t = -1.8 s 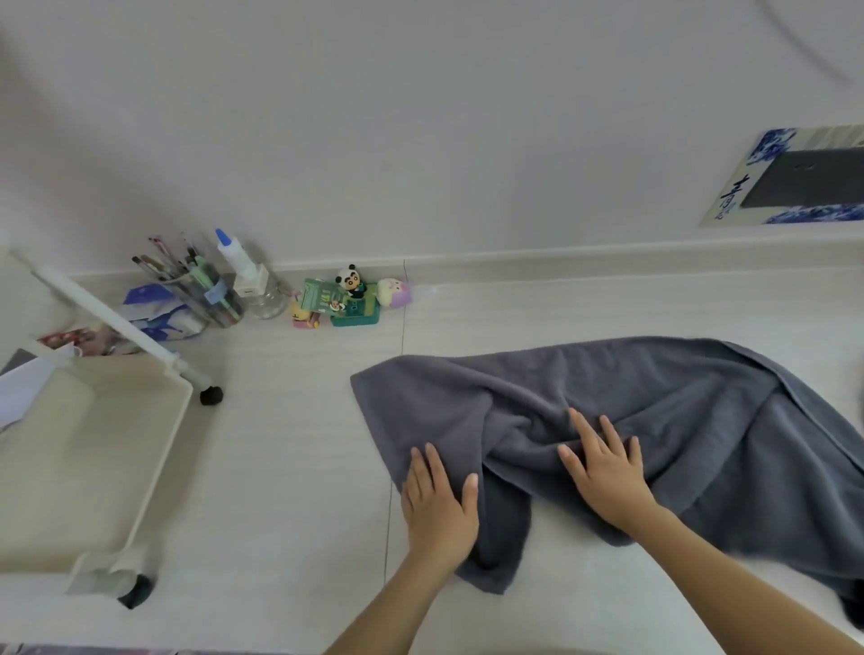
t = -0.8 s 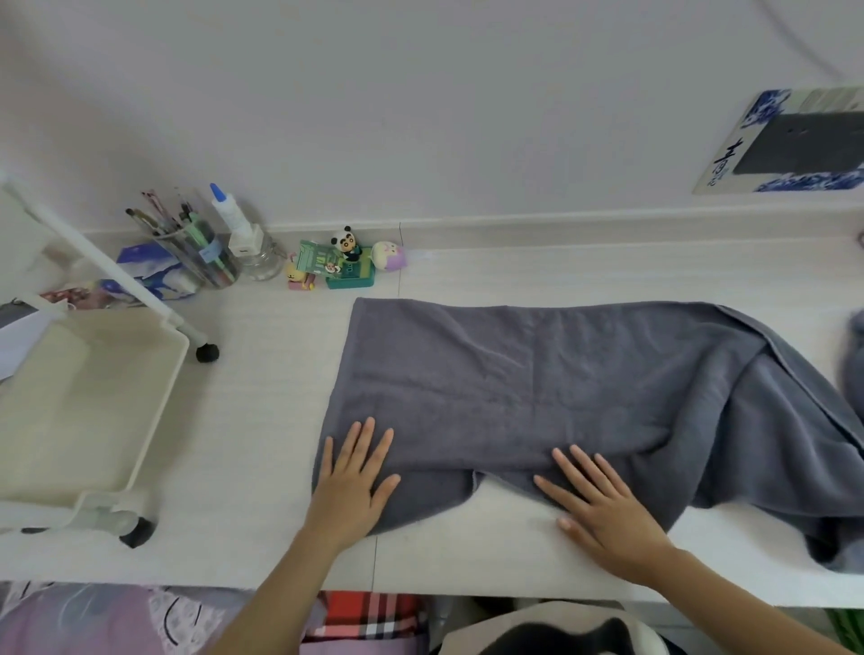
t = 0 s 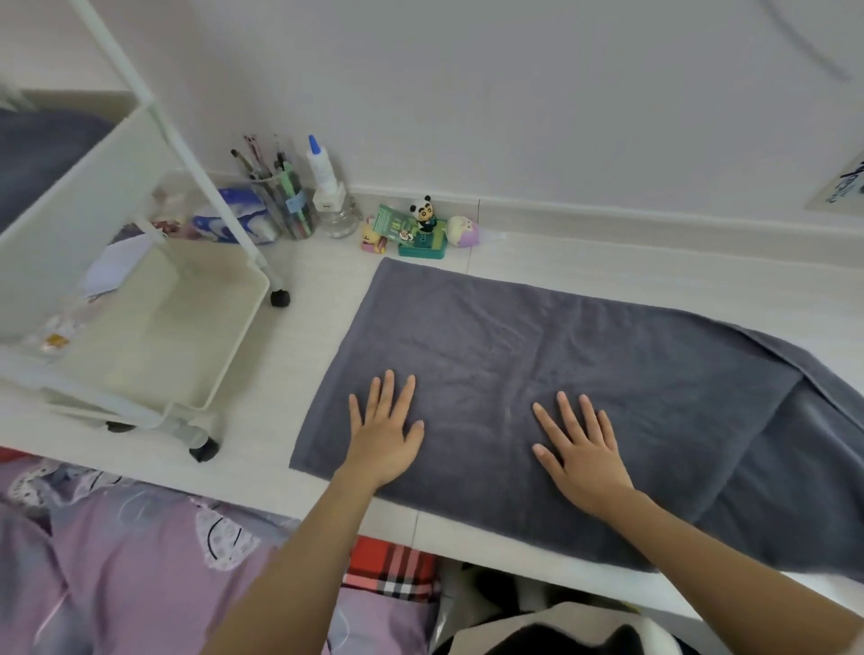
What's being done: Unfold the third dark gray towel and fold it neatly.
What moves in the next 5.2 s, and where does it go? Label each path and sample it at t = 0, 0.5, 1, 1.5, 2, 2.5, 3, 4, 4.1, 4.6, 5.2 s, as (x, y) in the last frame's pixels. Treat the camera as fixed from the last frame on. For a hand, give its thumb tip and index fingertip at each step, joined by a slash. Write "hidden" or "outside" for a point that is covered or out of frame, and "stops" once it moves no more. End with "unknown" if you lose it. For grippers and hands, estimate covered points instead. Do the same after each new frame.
dark gray towel: (594, 412) (547, 402) (568, 423) (552, 411) (644, 402) outside outside outside outside outside outside
left hand: (418, 418)/(404, 373) (402, 412)/(379, 371) (515, 417)/(500, 367) (764, 432)/(766, 401) outside outside outside outside outside outside outside
right hand: (546, 443)/(540, 397) (507, 413)/(493, 377) (633, 432)/(628, 407) outside outside outside outside outside outside outside outside

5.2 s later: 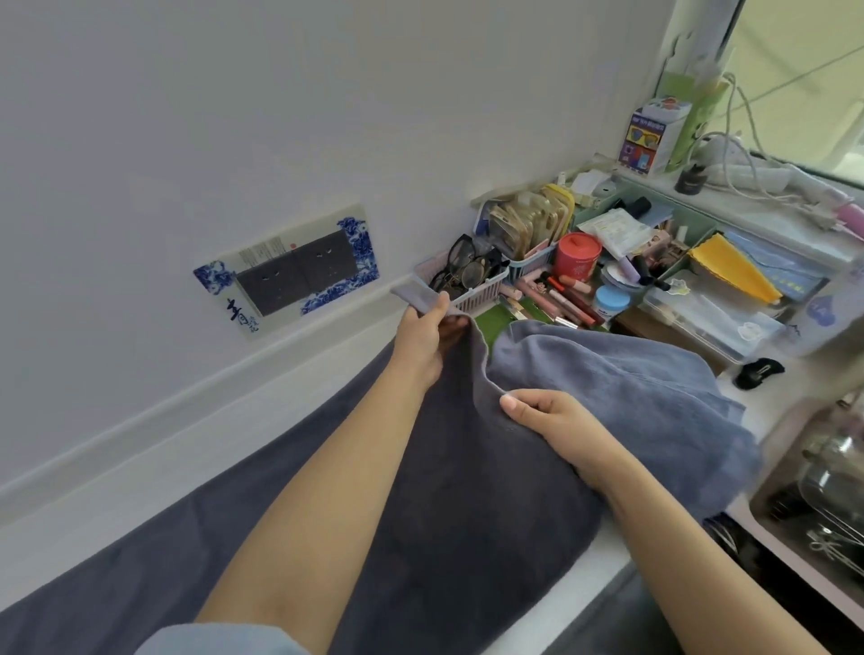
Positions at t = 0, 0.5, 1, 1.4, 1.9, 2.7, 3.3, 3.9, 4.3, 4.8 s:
dark gray towel: (405, 520) outside outside outside outside outside outside outside outside outside
left hand: (447, 296)/(450, 300) outside/(34, 453) outside outside outside outside outside outside outside outside
right hand: (499, 398)/(483, 412) (67, 647)/outside outside outside outside outside outside outside outside (32, 648)/(53, 594)

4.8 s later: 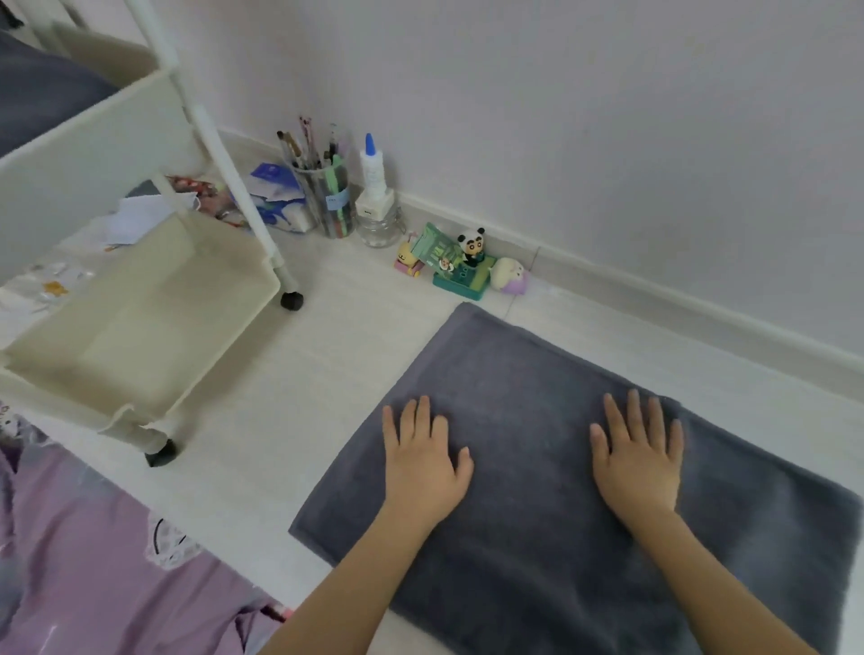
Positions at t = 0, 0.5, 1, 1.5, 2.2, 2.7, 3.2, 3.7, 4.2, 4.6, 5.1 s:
dark gray towel: (560, 500) (574, 550) (584, 544) (595, 540) (589, 534) (589, 545) (587, 538) (585, 530) (582, 530) (590, 530) (595, 536)
left hand: (465, 445)/(442, 426) (536, 457)/(502, 410) (598, 459)/(580, 409) (592, 458)/(580, 409) (598, 457)/(582, 405) (663, 515)/(660, 461) (724, 594)/(714, 537) (727, 592)/(714, 536) (719, 595)/(716, 538) outside/(746, 627) outside/(765, 632)
right hand: (596, 423)/(612, 394) (739, 513)/(759, 493) (853, 494)/(798, 499) (827, 497)/outside (829, 523)/(858, 532) (850, 589)/outside outside outside outside outside (850, 654)/outside

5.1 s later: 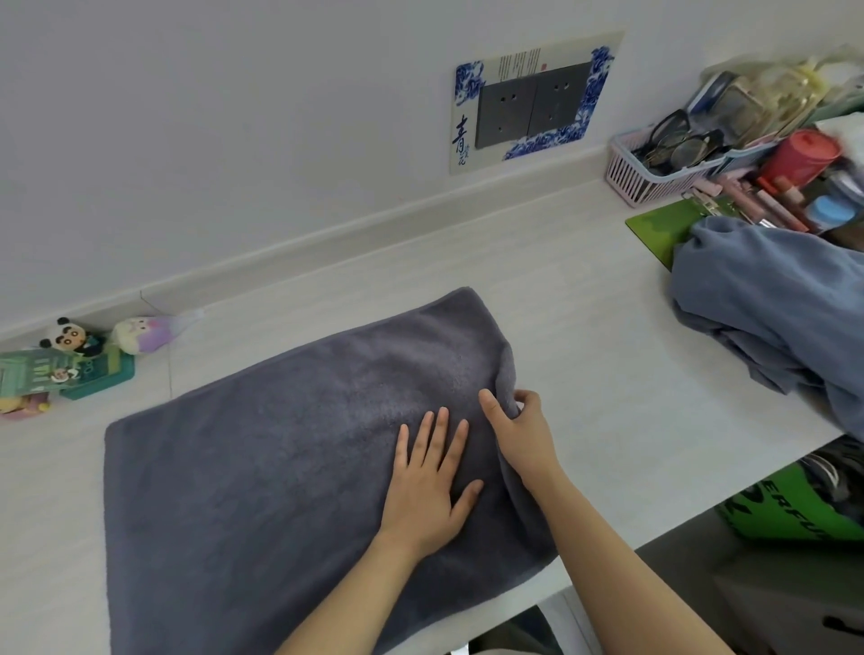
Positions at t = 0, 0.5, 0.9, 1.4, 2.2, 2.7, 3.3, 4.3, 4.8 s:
dark gray towel: (324, 473) (336, 480) (350, 475) (356, 469) (377, 454) (429, 436) (485, 386) (483, 456) (477, 457)
left hand: (475, 472)/(459, 417) (478, 475)/(464, 422) (478, 474)/(466, 425) (485, 476)/(468, 427) (531, 405)/(521, 358) (498, 303)/(488, 275) (442, 280)/(425, 256) (377, 654)/(374, 586) (376, 605)/(370, 594)
right hand: (484, 388)/(505, 392) (508, 398)/(520, 408) (535, 396)/(551, 419) (550, 450)/(577, 460) (565, 452)/(572, 420) (562, 429)/(568, 393) (542, 285)/(537, 263) (501, 628)/(494, 593) (474, 637)/(478, 622)

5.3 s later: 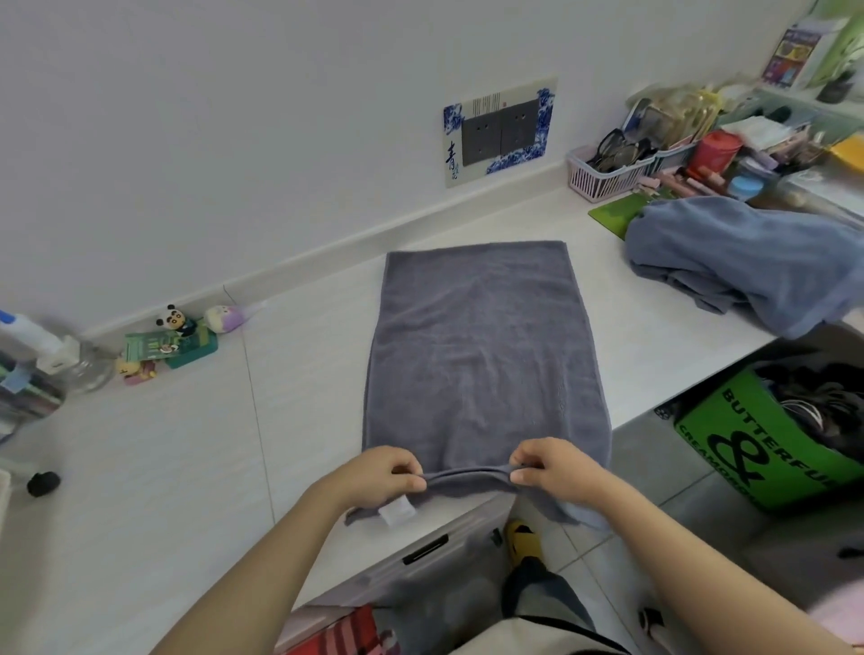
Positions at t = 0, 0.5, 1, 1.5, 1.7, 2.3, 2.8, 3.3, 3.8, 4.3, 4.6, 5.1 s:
dark gray towel: (483, 371) (475, 358) (480, 355) (479, 342) (478, 342) (473, 343) (472, 341) (474, 337) (475, 366) (471, 357) stops
left hand: (425, 480)/(420, 485) (430, 348)/(419, 356) (420, 357)/(416, 364) (402, 345)/(406, 355) (404, 340)/(408, 349) (469, 392)/(457, 361) (428, 420)/(419, 408) (398, 415)/(408, 411) (401, 397)/(385, 404) (374, 330)/(357, 336) (349, 341)/(346, 347) (384, 329)/(371, 315)
right hand: (508, 474)/(513, 474) (498, 338)/(508, 341) (536, 352)/(524, 347) (547, 318)/(551, 326) (548, 318)/(551, 323) (507, 370)/(502, 358) (528, 376)/(526, 371) (535, 399)/(529, 392) (544, 368)/(561, 377) (525, 304)/(536, 293) (534, 296)/(545, 295) (517, 295)/(515, 280)

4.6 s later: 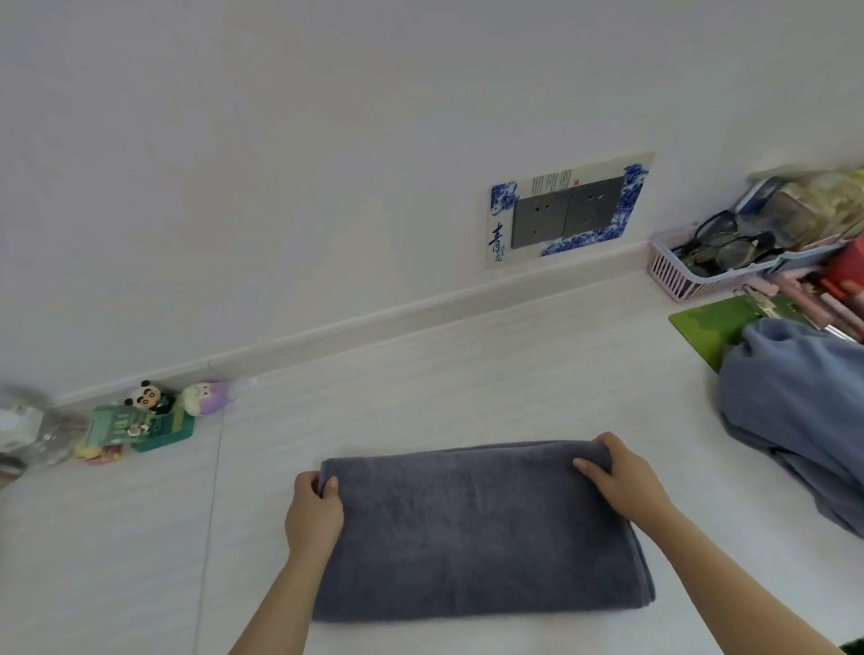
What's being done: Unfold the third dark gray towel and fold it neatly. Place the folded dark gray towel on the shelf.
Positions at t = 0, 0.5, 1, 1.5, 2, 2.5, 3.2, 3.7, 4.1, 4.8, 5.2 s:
dark gray towel: (479, 531) (483, 523) (477, 532) (419, 389) (426, 482) (436, 487) (443, 478) (497, 444) (514, 442) (514, 447) (452, 446)
left hand: (327, 477)/(325, 479) (375, 464)/(364, 436) (378, 459)/(371, 480) (309, 421)/(307, 428) (371, 483)/(372, 501) (363, 501)/(345, 480) (360, 459)/(329, 453) (505, 384)/(442, 344) (532, 396)/(515, 377) (501, 424)/(476, 387) (428, 436)/(403, 443)
right hand: (575, 457)/(591, 456) (553, 444)/(554, 416) (542, 436)/(556, 441) (519, 367)/(523, 366) (473, 452)/(477, 440) (475, 445)/(480, 419) (417, 440)/(404, 426) (562, 390)/(535, 410) (549, 389)/(546, 404) (543, 420)/(560, 415) (478, 416)/(487, 423)

